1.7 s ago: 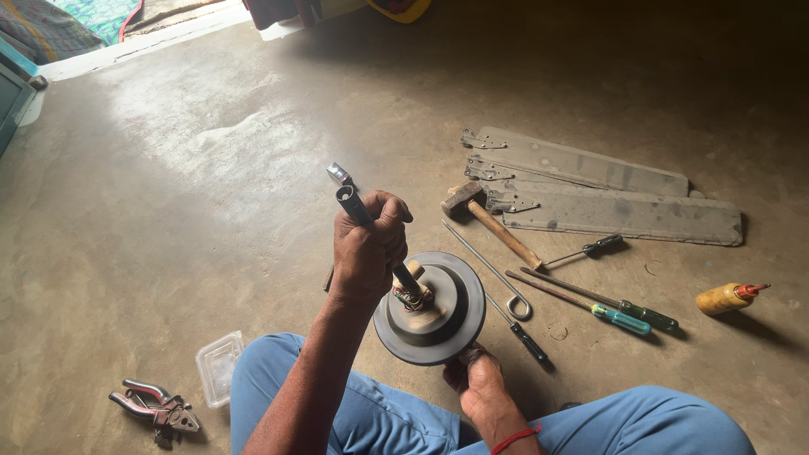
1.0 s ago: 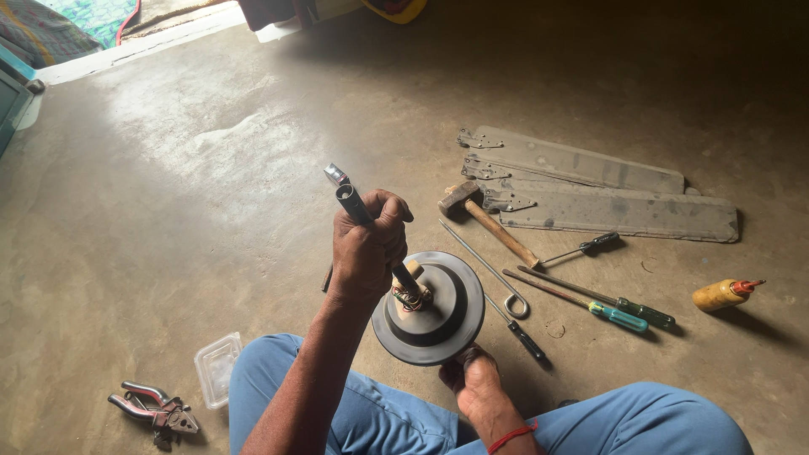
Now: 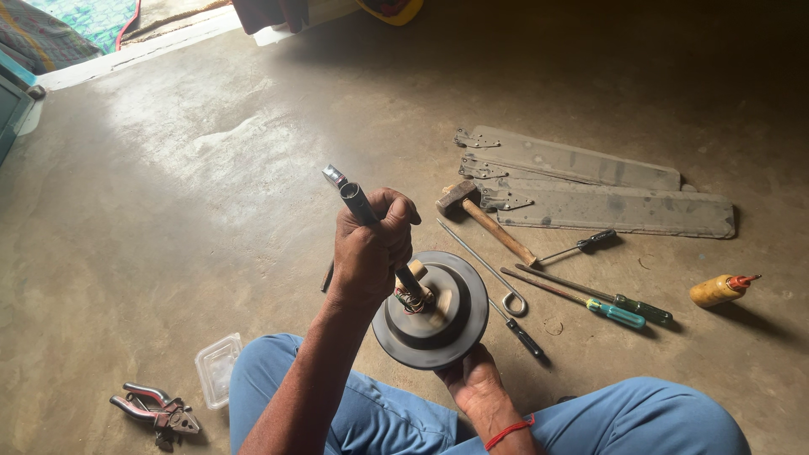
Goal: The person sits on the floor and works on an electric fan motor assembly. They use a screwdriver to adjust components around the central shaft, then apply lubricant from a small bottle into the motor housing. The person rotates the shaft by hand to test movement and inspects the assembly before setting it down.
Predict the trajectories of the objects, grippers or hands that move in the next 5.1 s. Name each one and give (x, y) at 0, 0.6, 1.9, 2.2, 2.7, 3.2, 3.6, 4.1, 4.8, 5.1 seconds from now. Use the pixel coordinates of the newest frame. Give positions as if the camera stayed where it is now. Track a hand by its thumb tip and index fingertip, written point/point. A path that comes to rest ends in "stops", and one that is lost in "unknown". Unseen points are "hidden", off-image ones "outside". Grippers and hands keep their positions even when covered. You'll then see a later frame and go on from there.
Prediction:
black ceiling fan motor with downrod: (430, 310) (429, 311) (416, 303) (407, 285) (401, 284) (400, 291) (401, 296) stops
left hand: (404, 202)/(410, 220) (412, 204)/(416, 222) (427, 202)/(437, 215) (406, 195)/(413, 210) (408, 195)/(416, 211) (404, 203)/(411, 221) (398, 207)/(406, 224) (399, 208)/(407, 223) (403, 211)/(410, 228) (404, 214)/(411, 231)
right hand: (458, 330)/(448, 327) (475, 324)/(452, 316) (475, 317)/(482, 319) (432, 385)/(430, 379) (443, 372)/(443, 366) (443, 368)/(443, 363) (449, 368)/(450, 360) (451, 366)/(451, 360) stops

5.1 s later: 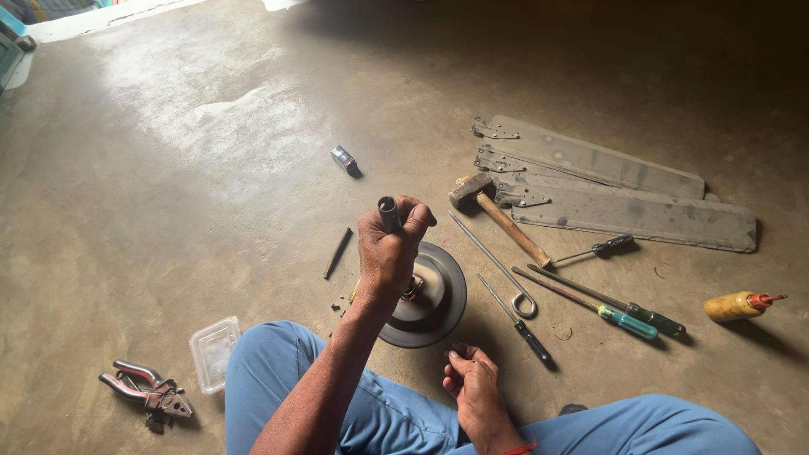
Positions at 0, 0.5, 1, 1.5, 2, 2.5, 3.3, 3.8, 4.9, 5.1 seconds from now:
black ceiling fan motor with downrod: (418, 294) (419, 294) (422, 293) (426, 293) (473, 313) (515, 324) (511, 308) (514, 310) (528, 307) (523, 309)
left hand: (425, 205)/(431, 223) (428, 212)/(432, 228) (433, 216)/(436, 233) (430, 214)/(434, 230) (390, 206)/(398, 222) (303, 237)/(333, 248) (333, 272)/(348, 278) (355, 278)/(366, 281) (414, 304)/(418, 314) (422, 310)/(424, 318)
right hand: (452, 354)/(454, 349) (452, 355)/(454, 350) (450, 356)/(453, 351) (453, 358)/(455, 354) (478, 328)/(436, 319) (499, 335)/(492, 298) (549, 303)/(524, 291) (548, 297)/(521, 291) (565, 279)/(543, 263) (552, 278)/(538, 262)

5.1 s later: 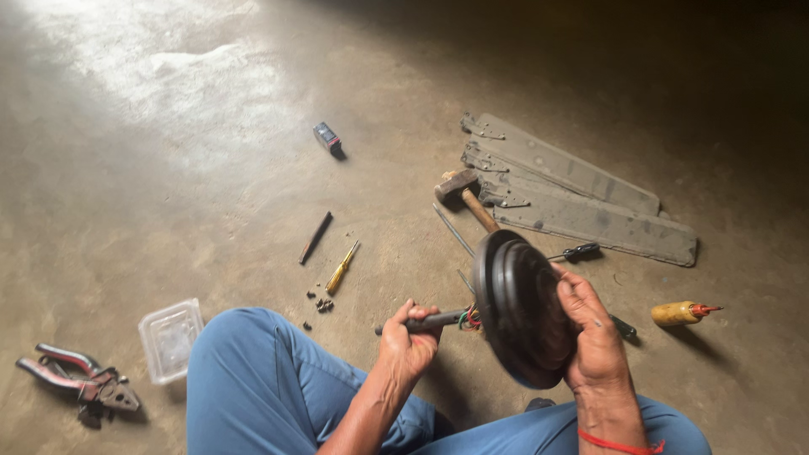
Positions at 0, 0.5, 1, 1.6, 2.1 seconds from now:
black ceiling fan motor with downrod: (521, 308) (479, 313) (463, 315) (468, 315) (457, 325)
left hand: (408, 301)/(411, 310) (420, 308)/(440, 296) (415, 313)/(444, 307) (379, 322)/(374, 301) (382, 320)/(367, 282)
right hand: (566, 283)/(549, 265) (519, 275)/(513, 250) (492, 275)/(493, 245) (495, 275)/(495, 245) (482, 282)/(489, 249)

